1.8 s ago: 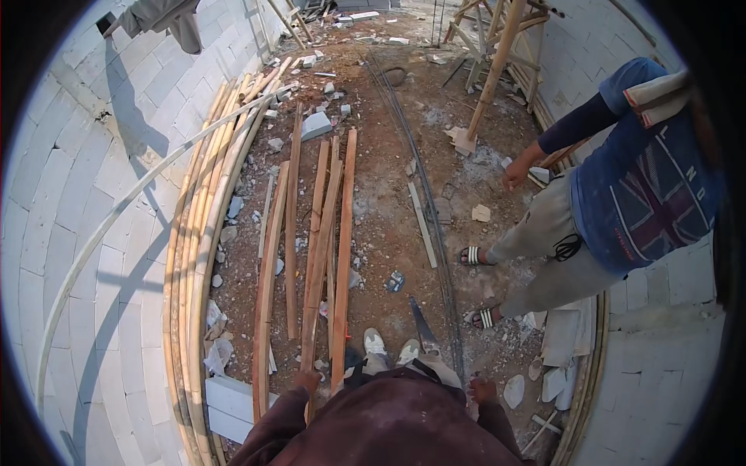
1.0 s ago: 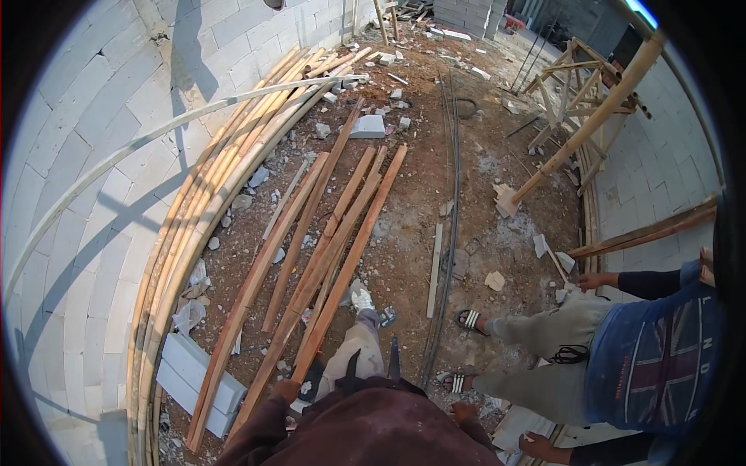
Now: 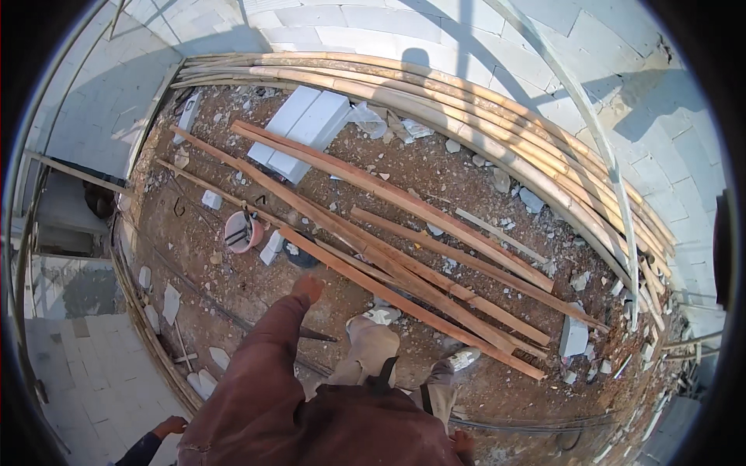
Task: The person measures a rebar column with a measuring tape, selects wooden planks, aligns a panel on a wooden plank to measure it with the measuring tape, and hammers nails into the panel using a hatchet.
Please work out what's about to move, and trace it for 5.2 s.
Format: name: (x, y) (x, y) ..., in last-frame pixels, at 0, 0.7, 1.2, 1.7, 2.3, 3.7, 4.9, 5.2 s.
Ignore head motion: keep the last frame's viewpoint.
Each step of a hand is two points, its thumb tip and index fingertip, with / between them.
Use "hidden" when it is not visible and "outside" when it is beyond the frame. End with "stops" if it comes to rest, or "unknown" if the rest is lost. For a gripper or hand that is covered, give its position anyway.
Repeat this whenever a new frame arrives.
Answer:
hand saw: (312, 334) (312, 334) (312, 334) (312, 334) (306, 333) (383, 217) stops
chisel with orange handle: hidden hidden (336, 266) (336, 266) (336, 266) (336, 266) (297, 311) (281, 283)
left hand: (333, 284)/(325, 284) (470, 388)/(464, 387) (426, 365)/(425, 366) (331, 331)/(328, 339) (326, 335)/(320, 342) (348, 274)/(343, 272) (301, 319)/(307, 324) (288, 289)/(294, 291)
right hand: (461, 425)/(457, 427) (523, 335)/(525, 333) (455, 338)/(459, 334) (481, 395)/(488, 393) (462, 397)/(475, 394) (450, 407)/(462, 406) (397, 336)/(406, 335) (405, 331)/(413, 328)

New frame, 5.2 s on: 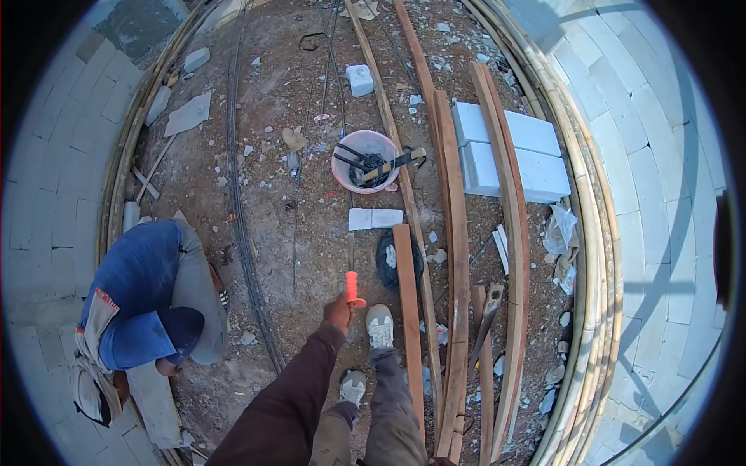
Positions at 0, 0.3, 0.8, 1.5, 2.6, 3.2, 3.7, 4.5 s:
chisel with orange handle: (352, 283) (377, 232) (373, 233) hidden hidden hidden hidden hidden
left hand: (346, 289)/(352, 301) (384, 247)/(392, 255) (344, 355)/(337, 352) (275, 442)/(281, 440) (495, 405)/(497, 400) outside outside outside
right hand: (431, 456)/(433, 452) (455, 455)/(456, 448) (483, 429)/(479, 429) (267, 393)/(248, 355) (309, 393)/(303, 384) outside outside outside

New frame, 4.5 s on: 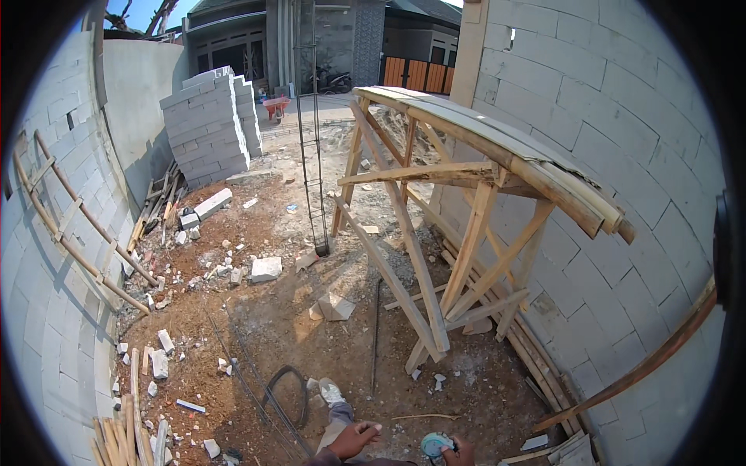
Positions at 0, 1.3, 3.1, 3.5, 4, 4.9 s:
measuring tape with yellow blade: (436, 445) (303, 209) (259, 178) (259, 149) (257, 125) (261, 118)
left hand: (376, 424)/(378, 426) (305, 200)/(309, 208) (272, 136)/(276, 135) (272, 144)/(280, 148) (267, 126)/(261, 130) (272, 116)/(265, 125)
right hand: (450, 449)/(451, 439) (308, 197)/(308, 203) (265, 172)/(267, 178) (268, 143)/(269, 143) (307, 118)/(306, 120) (328, 109)/(325, 110)

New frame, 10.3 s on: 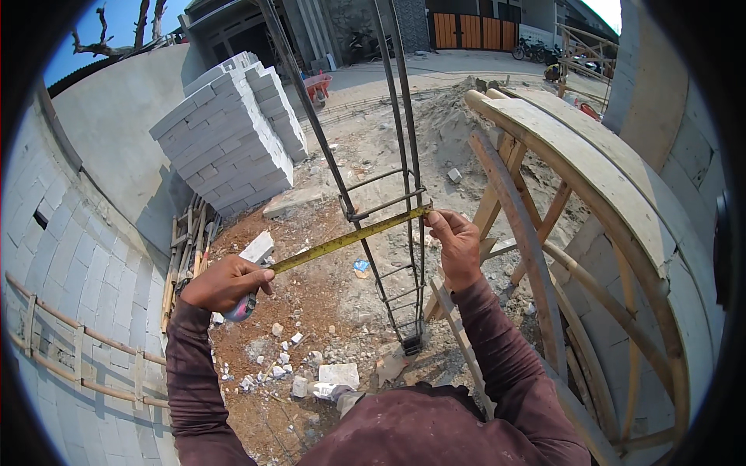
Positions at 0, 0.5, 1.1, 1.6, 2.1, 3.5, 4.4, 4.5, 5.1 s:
measuring tape with yellow blade: (241, 306) (240, 306) (240, 306) (241, 306) (241, 306) (375, 386) hidden hidden hidden
left hand: (271, 273)/(265, 291) (272, 271)/(265, 290) (270, 272)/(263, 289) (271, 271)/(265, 288) (273, 272)/(267, 289) (377, 394)/(375, 393) outside outside outside
right hand: (433, 212)/(426, 211) (434, 211)/(428, 211) (433, 212)/(426, 211) (436, 212)/(427, 211) (435, 211)/(428, 211) (393, 391)/(394, 376) outside outside unknown

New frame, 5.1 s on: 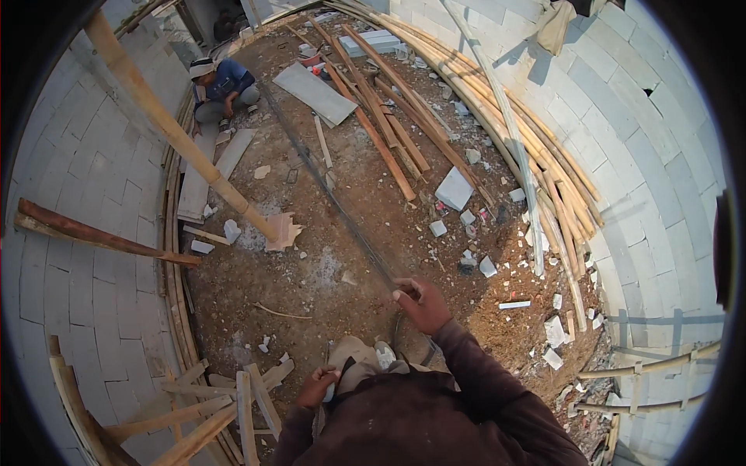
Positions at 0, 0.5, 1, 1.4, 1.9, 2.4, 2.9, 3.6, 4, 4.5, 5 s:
doubled wooden plank: (373, 105) (373, 105) (373, 105) (373, 105) (373, 105) (373, 105) (375, 93) (375, 26) (372, 24) (385, 21) (381, 18)
left hand: (337, 370)/(337, 367) (334, 270)/(332, 279) (355, 213)/(350, 223) (396, 146)/(388, 157) (424, 124)/(417, 135) (425, 151)/(417, 159) (433, 166)/(433, 176) (416, 137)/(414, 146) stops
right hand: (395, 294)/(394, 283) (410, 286)/(420, 283) (438, 239)/(443, 249) (479, 195)/(481, 200) (492, 213)/(494, 220) (423, 154)/(430, 154) (392, 145)/(400, 137) (388, 7)/(378, 12) (387, 7)/(379, 13) (400, 10)/(385, 10) (397, 7)/(385, 5)

